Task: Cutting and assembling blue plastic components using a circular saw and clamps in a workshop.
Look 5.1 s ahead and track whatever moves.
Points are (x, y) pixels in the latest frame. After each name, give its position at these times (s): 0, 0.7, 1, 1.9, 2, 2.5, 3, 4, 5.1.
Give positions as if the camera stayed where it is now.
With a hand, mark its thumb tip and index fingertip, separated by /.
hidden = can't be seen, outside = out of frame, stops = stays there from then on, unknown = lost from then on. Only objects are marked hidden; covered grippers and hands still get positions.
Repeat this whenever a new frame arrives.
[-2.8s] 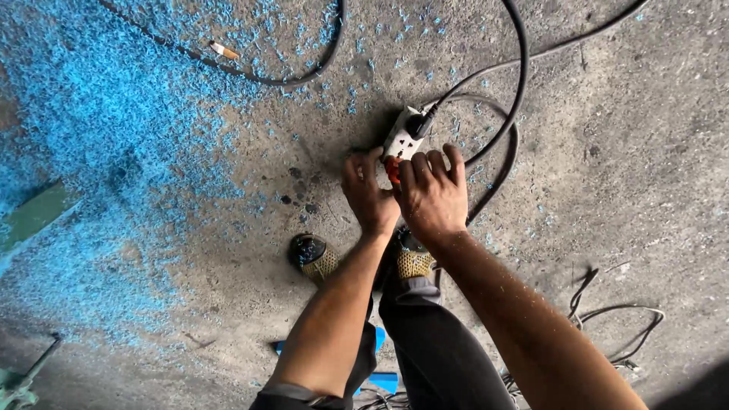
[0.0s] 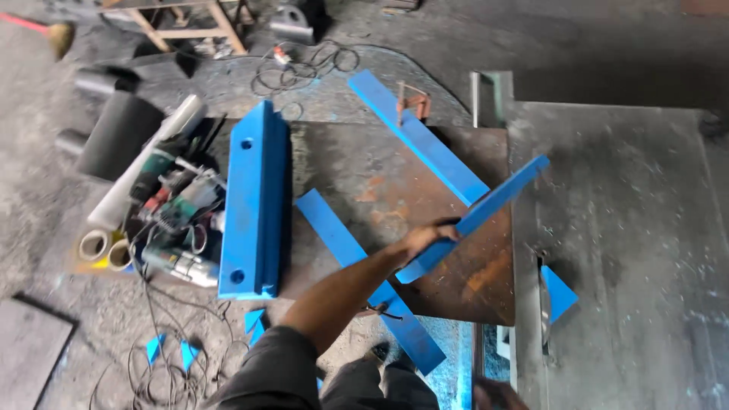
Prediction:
blue plastic plank with angled end: (476, 219) (288, 206) (241, 196) (239, 191) (231, 174) stops
blue triangular plastic offcut: (557, 294) (557, 294) (557, 294) (557, 294) (557, 294) (557, 294) (557, 294) (557, 294) (530, 223)
rusty sliding saw table with clamped blue guides: (393, 216) (393, 216) (393, 216) (393, 216) (393, 216) (393, 216) (368, 178) (367, 192) (359, 201)
left hand: (458, 240)/(459, 220) (242, 237)/(295, 227) (201, 236)/(249, 219) (224, 242)/(212, 232) (220, 240)/(205, 228) (321, 285)/(326, 292) (324, 259)/(333, 262) (307, 273)/(315, 282) (294, 290)/(297, 301)

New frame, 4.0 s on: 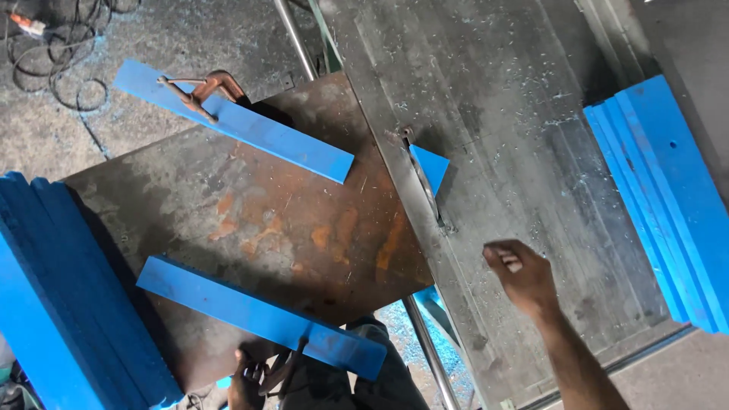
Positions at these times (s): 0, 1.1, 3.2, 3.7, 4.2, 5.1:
blue rectangular plastic plank with two holes: (691, 188) (691, 188) (691, 188) (596, 122) (592, 127) (399, 225)
rusty sliding saw table with clamped blue guides: (256, 228) (255, 237) hidden hidden (254, 257) (195, 141)
left hand: (237, 353)/(253, 352) (233, 377)/(246, 378) unknown
right hand: (488, 255)/(489, 247) (432, 146)/(433, 135) (536, 303)/(543, 300) (620, 210)/(672, 177) (591, 213)/(643, 187) (344, 310)/(408, 293)

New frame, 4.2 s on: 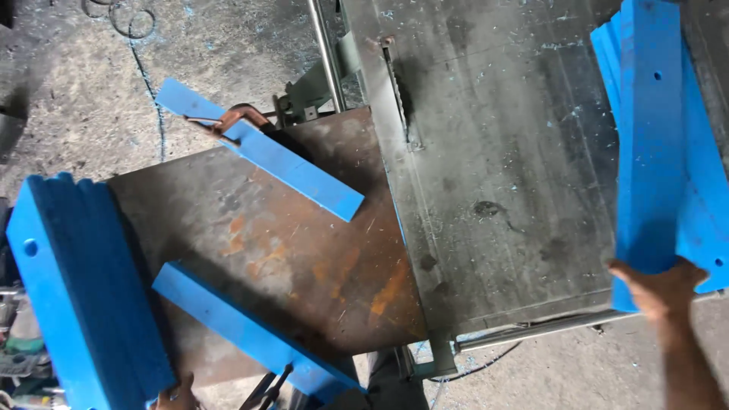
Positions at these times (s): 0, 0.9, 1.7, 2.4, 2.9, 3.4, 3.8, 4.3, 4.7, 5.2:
blue rectangular plastic plank with two holes: (650, 157) (298, 226) (256, 239) (262, 225) (265, 219) (231, 227) (238, 228) (226, 230) (231, 236) (222, 239)
rusty sliding saw table with clamped blue guides: (262, 251) (222, 223) (217, 210) stops
left hand: (194, 368)/(178, 377) (298, 265)/(280, 231) (300, 270)/(284, 237) (298, 277)/(284, 243) (288, 291)/(284, 259) (296, 304)/(287, 278) (298, 303)/(288, 287) (294, 296)/(290, 283) (299, 296)/(295, 288) (295, 313)/(298, 287)
right hand: (609, 266)/(678, 253) (337, 327)/(397, 323) (314, 317)/(372, 322) (301, 313)/(353, 321) (285, 308)/(339, 309) (355, 263)/(375, 254) (354, 264)/(373, 253) (350, 264)/(367, 245) (363, 261)/(372, 258) (363, 263)/(370, 264)

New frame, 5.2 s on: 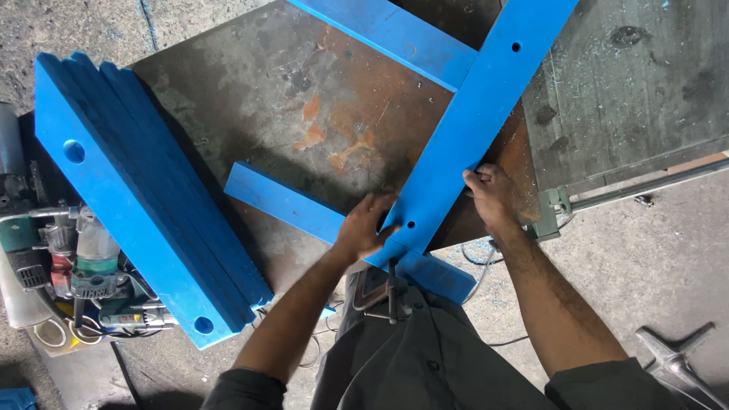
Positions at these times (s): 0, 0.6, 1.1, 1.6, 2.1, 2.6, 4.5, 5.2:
orange plug with black cord: hidden hidden hidden hidden hidden hidden (485, 324) (468, 308)
blue rectangular plastic plank with two holes: (466, 130) (461, 127) (461, 148) (445, 167) (445, 170) (443, 168) (405, 91) (405, 91)
left hand: (398, 232)/(395, 205) (371, 274)/(413, 226) (364, 290)/(404, 241) (356, 299)/(394, 253) (382, 275)/(389, 267) (378, 271)/(387, 266) (371, 329)/(372, 326) (478, 343)/(473, 334)
right hand: (466, 171)/(469, 172) (464, 168)/(467, 168) (483, 127)/(487, 125) (448, 113)/(466, 69) (430, 121)/(434, 75) (428, 116)/(432, 72) (476, 362)/(472, 364) (450, 310)/(456, 306)

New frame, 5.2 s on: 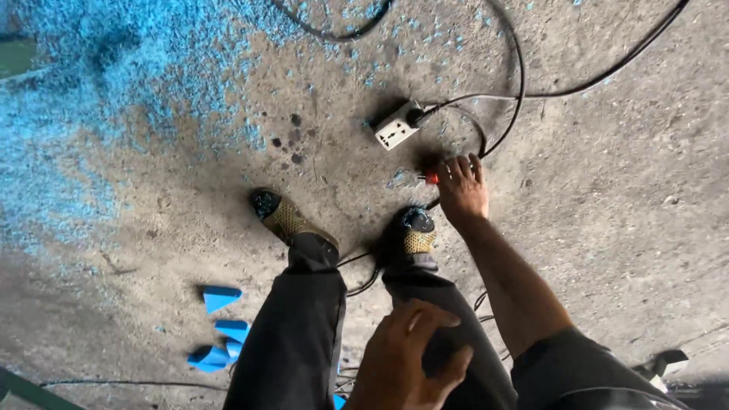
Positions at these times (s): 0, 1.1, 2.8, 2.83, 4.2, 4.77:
orange plug with black cord: (433, 179) (405, 179) hidden hidden hidden hidden
left hand: (464, 359)/(447, 327) (457, 313)/(444, 299) unknown
right hand: (439, 189)/(437, 171) (408, 192)/(420, 183) outside outside outside unknown

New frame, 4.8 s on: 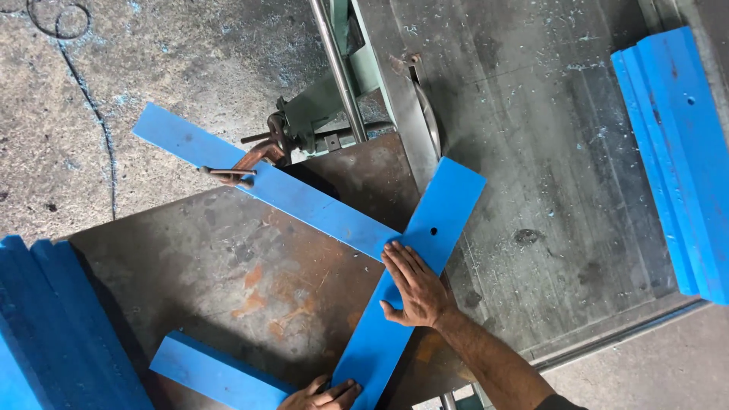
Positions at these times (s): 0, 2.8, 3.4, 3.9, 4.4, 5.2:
rusty sliding saw table with clamped blue guides: (260, 285) (249, 278) (248, 273) (246, 270) (243, 265) (237, 256)
right hand: (381, 300)/(387, 254) (376, 294)/(380, 251) (376, 291)/(380, 248) (376, 287)/(379, 245) stops

